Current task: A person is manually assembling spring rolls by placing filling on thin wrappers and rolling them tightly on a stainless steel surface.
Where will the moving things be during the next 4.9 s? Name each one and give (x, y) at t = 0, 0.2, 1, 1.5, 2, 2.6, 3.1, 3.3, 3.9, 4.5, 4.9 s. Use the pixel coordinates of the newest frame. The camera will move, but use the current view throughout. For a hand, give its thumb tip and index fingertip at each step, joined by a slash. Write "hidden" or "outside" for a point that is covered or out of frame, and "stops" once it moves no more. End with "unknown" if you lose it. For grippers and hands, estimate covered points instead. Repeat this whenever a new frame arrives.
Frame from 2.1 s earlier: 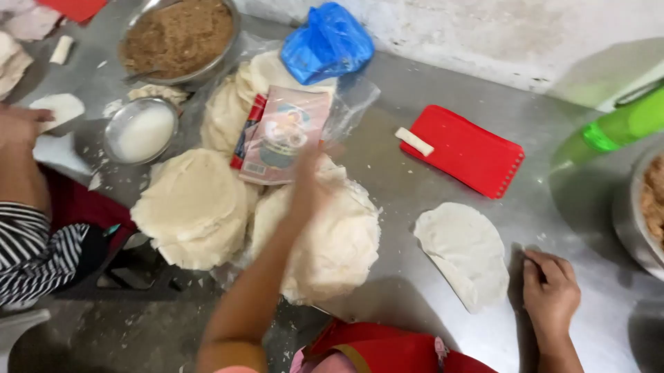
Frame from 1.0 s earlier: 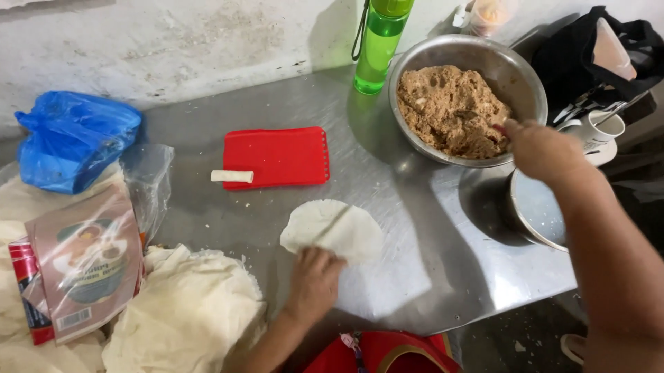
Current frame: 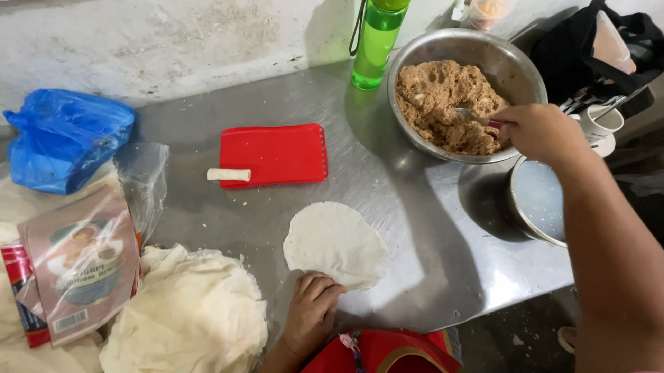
metal fork with red handle: (483, 120) (429, 167) (343, 272) (351, 269) (412, 176) (476, 139) stops
thin wrapper made into a spring roll: (335, 245) (337, 243) (337, 246) (338, 245) (338, 246) (329, 234) (329, 235) (331, 236) (320, 240) stops
left hand: (332, 295)/(344, 290) (328, 296)/(339, 289) (318, 291)/(327, 296) (315, 295)/(328, 300) (331, 282)/(329, 289) (342, 270)/(341, 262) (342, 269)/(346, 257) (344, 265)/(346, 254) (301, 276)/(297, 260) (315, 269)/(322, 259) (319, 278)/(322, 261)
right hand: (513, 128)/(490, 123) (464, 179)/(449, 168) (377, 268)/(360, 264) (392, 262)/(379, 258) (436, 198)/(430, 191) (360, 269)/(352, 258) (359, 253)/(358, 242) (364, 269)/(358, 263) (337, 269)/(335, 257) (355, 269)/(348, 252) (516, 226)/(542, 200)

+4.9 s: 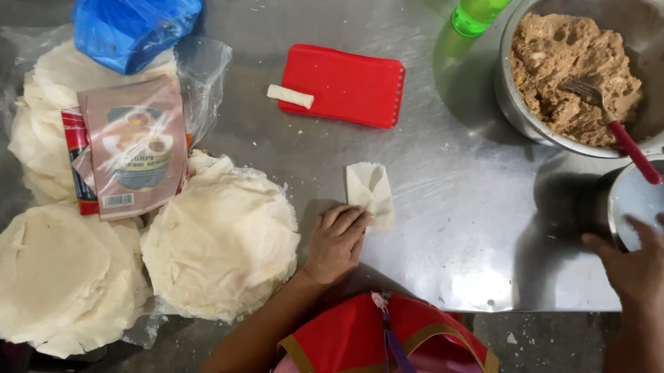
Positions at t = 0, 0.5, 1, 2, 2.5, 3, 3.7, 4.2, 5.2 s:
thin wrapper made into a spring roll: (370, 195) (368, 198) (364, 202) (367, 185) (367, 188) (372, 190) (369, 182) (374, 173) (370, 179)
left hand: (361, 229)/(369, 213) (351, 234)/(367, 217) (357, 232)/(366, 219) (369, 213)/(371, 204) (363, 194)/(362, 191) (364, 197)/(367, 189) (362, 177)/(362, 177) (376, 200)/(365, 165) (360, 183)/(368, 177)
right hand: (586, 234)/(629, 214) (469, 229)/(486, 197) (363, 199)/(358, 167) (375, 208)/(378, 192) (377, 194)/(377, 189) (371, 196)/(374, 184) (374, 176)/(377, 177) (374, 159)/(379, 155) (394, 156)/(379, 148)

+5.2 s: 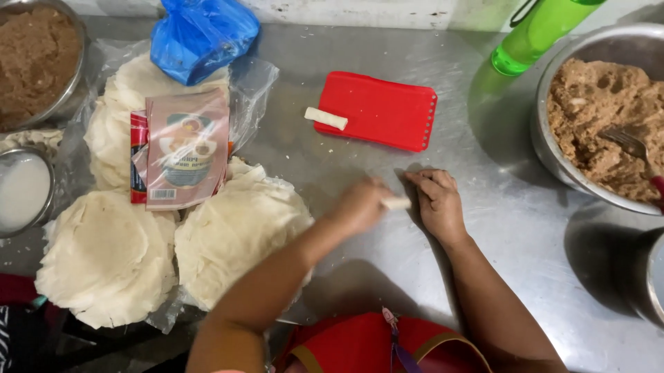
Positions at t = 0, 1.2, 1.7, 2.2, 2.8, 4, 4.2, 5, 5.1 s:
thin wrapper made into a spring roll: (394, 203) (344, 119) (333, 116) stops
thin wrapper made into a spring roll: hidden hidden hidden (272, 219) (290, 204) (380, 232) (358, 274) (410, 209) (407, 206)
finished spring roll: (326, 118) (347, 132) (331, 129) stops
left hand: (385, 205)/(393, 201) (332, 137)/(330, 104) (314, 243)/(293, 164) (243, 211)/(256, 197) (227, 189)/(255, 162) (371, 241)/(376, 240) (384, 253)/(383, 258) (374, 228)/(388, 211) (386, 262)/(393, 245)
right hand: (421, 184)/(407, 174) (432, 151)/(436, 120) (393, 156)/(389, 127) (403, 187)/(406, 166) (370, 231)/(376, 201) (403, 258)/(425, 175) (381, 266)/(386, 189) (564, 205)/(566, 190) (662, 207)/outside

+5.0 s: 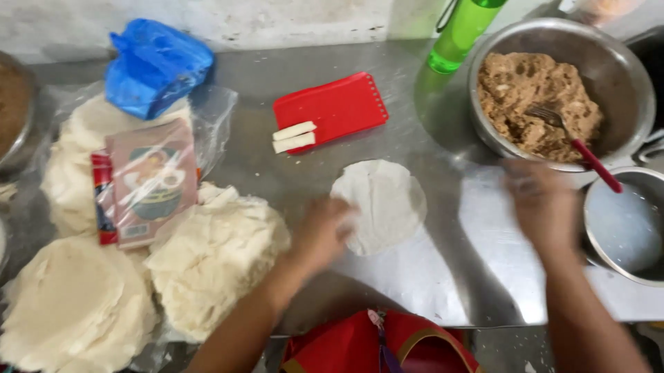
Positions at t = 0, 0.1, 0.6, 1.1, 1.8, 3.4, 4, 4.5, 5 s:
metal fork with red handle: (573, 140) (574, 139) (588, 134) (588, 153) (426, 235) (572, 140) stops
thin wrapper made into a spring roll: (379, 205) (376, 204) (378, 214) (378, 214) (374, 213) (380, 201) (366, 213) (366, 212) (371, 210)
left hand: (349, 229)/(359, 211) (366, 260)/(370, 243) (362, 261)/(371, 249) (357, 260)/(367, 254) (361, 257)/(366, 259) (370, 200)/(373, 198) (336, 184)/(340, 176) (336, 210)/(342, 200) (370, 244)/(379, 236)
right hand: (509, 178)/(507, 165) (585, 166)/(591, 144) (622, 150)/(614, 148) (626, 164)/(594, 152) (460, 239)/(437, 230) (388, 229)/(387, 224) (394, 227)/(391, 220) (388, 209)/(380, 195) (391, 236)/(395, 234)

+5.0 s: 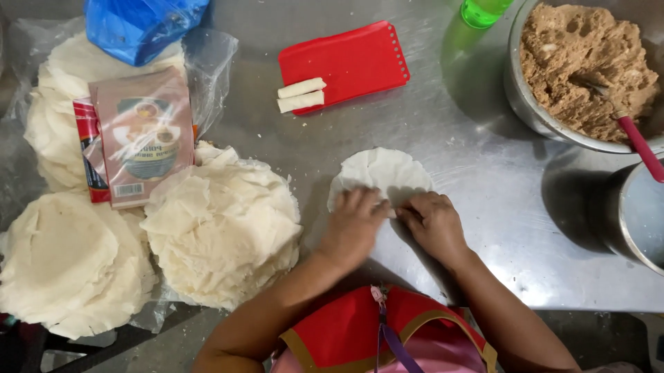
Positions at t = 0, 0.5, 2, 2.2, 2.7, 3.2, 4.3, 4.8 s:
left hand: (378, 218)/(387, 211) (383, 204)/(391, 198) (370, 226)/(380, 200) (369, 225)/(378, 208) (364, 225)/(378, 211) (368, 226)/(380, 211) (372, 189)/(374, 188) (377, 192)/(378, 183)
right hand: (400, 210)/(404, 208) (404, 229)/(408, 218) (512, 214)/(527, 195) (596, 227)/(633, 206) (467, 226)/(482, 191) (366, 206)/(362, 175) (388, 195)/(392, 189) (379, 193)/(383, 179)

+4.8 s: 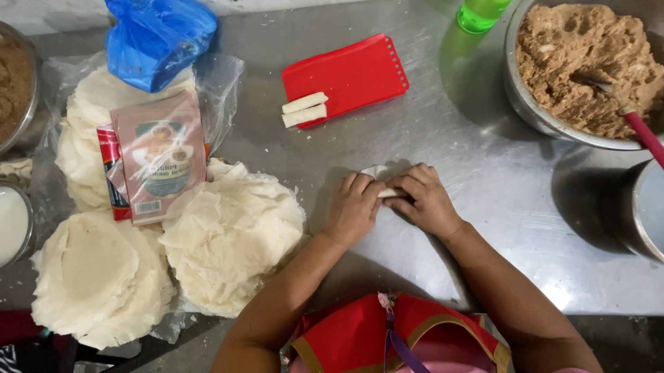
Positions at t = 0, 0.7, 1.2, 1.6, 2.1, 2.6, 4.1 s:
thin wrapper made into a spring roll: (388, 189) (386, 192) (390, 182) (384, 178) (403, 188) (397, 181) (363, 124)
left hand: (382, 198)/(383, 190) (380, 189)/(379, 193) (397, 203)/(381, 163) (373, 164)/(375, 154) (398, 196)/(403, 187) (399, 192)/(395, 172) (354, 130)/(352, 117)
right hand: (385, 199)/(388, 186) (392, 188)/(396, 190) (392, 163)/(397, 160) (414, 163)/(400, 166) (416, 165)/(401, 159) (410, 188)/(408, 167) (404, 177)/(413, 151)

